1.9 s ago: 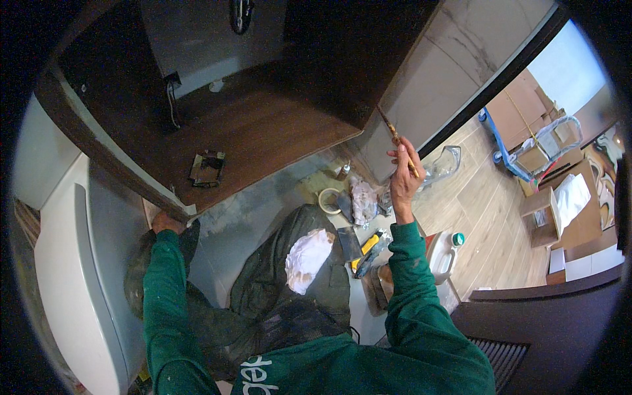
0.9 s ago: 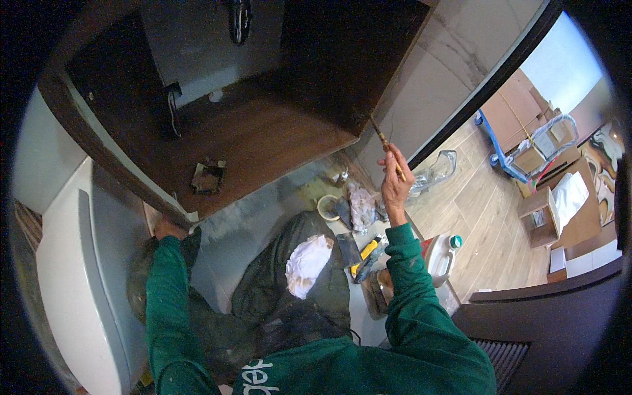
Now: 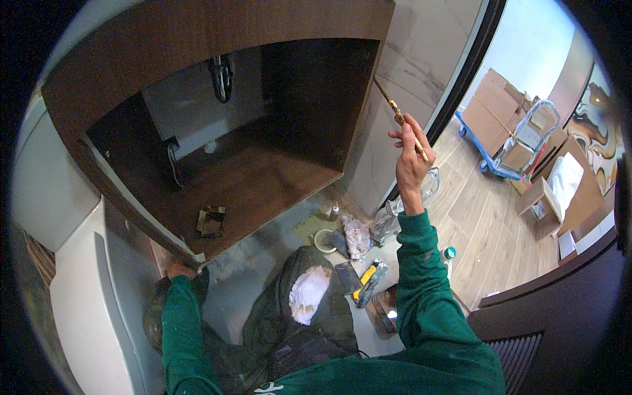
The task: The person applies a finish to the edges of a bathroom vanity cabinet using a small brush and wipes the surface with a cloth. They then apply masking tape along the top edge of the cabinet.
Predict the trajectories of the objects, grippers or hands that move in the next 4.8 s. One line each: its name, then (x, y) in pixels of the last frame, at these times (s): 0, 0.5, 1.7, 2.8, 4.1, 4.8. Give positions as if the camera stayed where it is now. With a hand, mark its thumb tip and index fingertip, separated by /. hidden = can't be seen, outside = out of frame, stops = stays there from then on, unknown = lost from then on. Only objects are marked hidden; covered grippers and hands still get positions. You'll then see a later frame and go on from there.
small wooden-handled brush: (400, 118) (399, 108) (327, 254) hidden (249, 234) (225, 271)
stained white cloth: (309, 293) (309, 293) (309, 293) (304, 289) (366, 165) (376, 125)
left hand: (197, 272)/(182, 260) (197, 270)/(182, 259) (239, 289)/(228, 284) (285, 277)/(282, 275) (260, 245)/(252, 246) (234, 286)/(228, 290)
right hand: (405, 126)/(404, 116) (406, 116)/(405, 105) (336, 263)/(333, 253) (306, 268)/(307, 270) (378, 132)/(374, 126) (399, 92)/(403, 93)

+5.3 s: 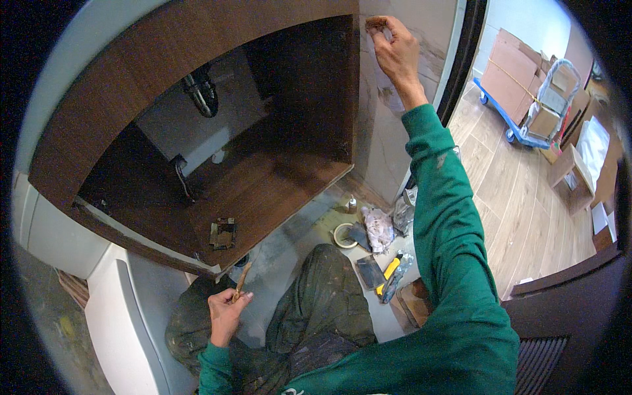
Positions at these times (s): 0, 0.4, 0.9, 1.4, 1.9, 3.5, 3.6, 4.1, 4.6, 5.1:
small wooden-handled brush: (240, 283) (244, 286) (240, 293) (245, 294) (246, 295) (293, 269) (272, 276) (234, 298) (240, 298) (244, 299)
stained white cloth: (387, 36) (378, 83) (372, 98) (375, 91) (369, 141) (355, 273) (371, 239) (368, 193) (363, 178) (364, 163)
left hand: (250, 296)/(245, 300) (253, 300)/(248, 304) (251, 304)/(247, 309) (255, 306)/(250, 312) (255, 307)/(251, 311) (312, 271)/(314, 274) (290, 280)/(291, 284) (252, 305)/(253, 306) (257, 305)/(259, 306) (260, 307)/(262, 308)
right hand: (375, 25)/(373, 19) (359, 18)/(362, 13) (363, 50)/(366, 44) (360, 48)/(364, 44) (360, 108)/(363, 104) (372, 218)/(358, 221) (382, 192)/(370, 197) (359, 163)/(361, 160) (356, 147)/(359, 143) (358, 128)/(359, 124)

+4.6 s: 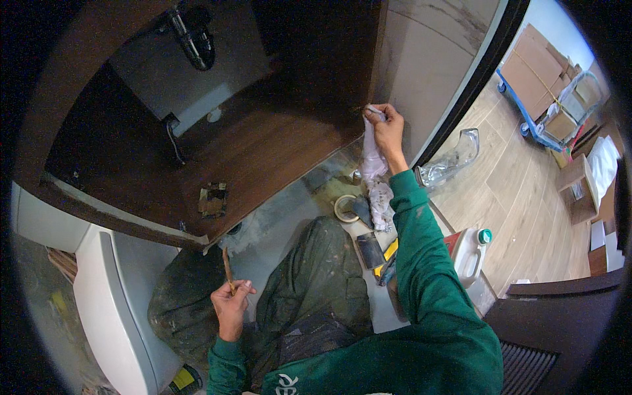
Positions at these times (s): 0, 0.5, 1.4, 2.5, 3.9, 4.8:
small wooden-handled brush: (229, 274) (233, 275) (238, 279) (233, 276) (191, 276) (156, 194)
stained white cloth: (372, 148) (376, 132) (382, 121) (384, 136) (244, 273) (219, 307)
left hand: (247, 282)/(248, 283) (250, 284)/(252, 286) (254, 288)/(255, 291) (249, 280)/(260, 283) (220, 282)/(213, 270) (212, 313)/(198, 295)
right hand: (368, 114)/(371, 110) (373, 93)/(374, 89) (375, 75)/(376, 73) (376, 90)/(379, 89) (266, 241)/(259, 233) (158, 212)/(161, 199)

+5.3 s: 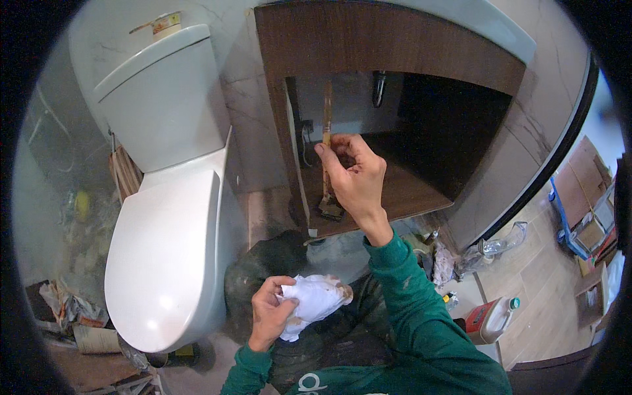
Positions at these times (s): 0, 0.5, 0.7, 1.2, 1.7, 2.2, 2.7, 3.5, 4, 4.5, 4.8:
small wooden-handled brush: (327, 140) (327, 135) (325, 135) (323, 133) (329, 133) (325, 135) (331, 138) (308, 144) (307, 146) (305, 146) (305, 140)
right hand: (320, 148)/(330, 143) (324, 143)/(332, 137) (319, 143)/(328, 138) (318, 141)/(326, 136) (324, 137)/(331, 133) (323, 142)/(329, 136) (326, 143)/(332, 139) (306, 153)/(313, 147) (305, 157)/(312, 150) (302, 157)/(309, 152) (302, 147)/(310, 142)

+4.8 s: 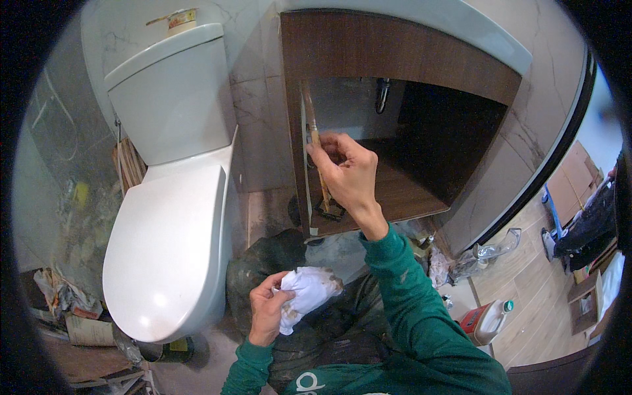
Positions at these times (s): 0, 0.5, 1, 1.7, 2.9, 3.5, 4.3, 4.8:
small wooden-handled brush: (315, 139) (317, 140) (325, 146) (347, 233) (421, 148) (412, 125) (410, 139) (395, 217)
stained white cloth: (308, 292) (307, 293) (307, 293) (304, 276) (287, 305) (287, 305) (292, 311) (313, 329)
right hand: (312, 146)/(319, 141) (316, 146)/(321, 140) (322, 150)/(328, 146) (350, 249)/(344, 247) (421, 155)/(417, 147) (411, 126)/(408, 119) (409, 143)/(408, 135) (400, 228)/(395, 222)

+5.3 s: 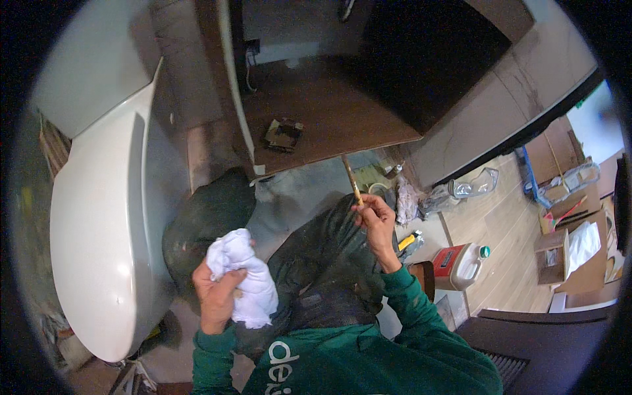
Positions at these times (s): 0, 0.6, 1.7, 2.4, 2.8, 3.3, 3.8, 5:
small wooden-handled brush: (355, 191) (375, 210) (317, 199) (318, 202) (320, 205) (317, 204) (337, 207) (420, 287)
stained white cloth: (244, 276) (271, 237) (241, 233) (246, 244) (248, 245) (249, 247) (280, 245) (266, 255)
left hand: (242, 272)/(237, 243) (272, 219)/(266, 199) (253, 216)/(249, 203) (258, 227)/(256, 214) (260, 229)/(259, 214) (262, 232)/(258, 217) (281, 228)/(288, 200) (267, 234)/(270, 207)
right hand: (360, 206)/(358, 199) (372, 220)/(370, 217) (323, 205)/(312, 208) (324, 208)/(314, 211) (325, 207)/(315, 210) (322, 205)/(312, 208) (344, 217)/(334, 211) (431, 292)/(431, 293)

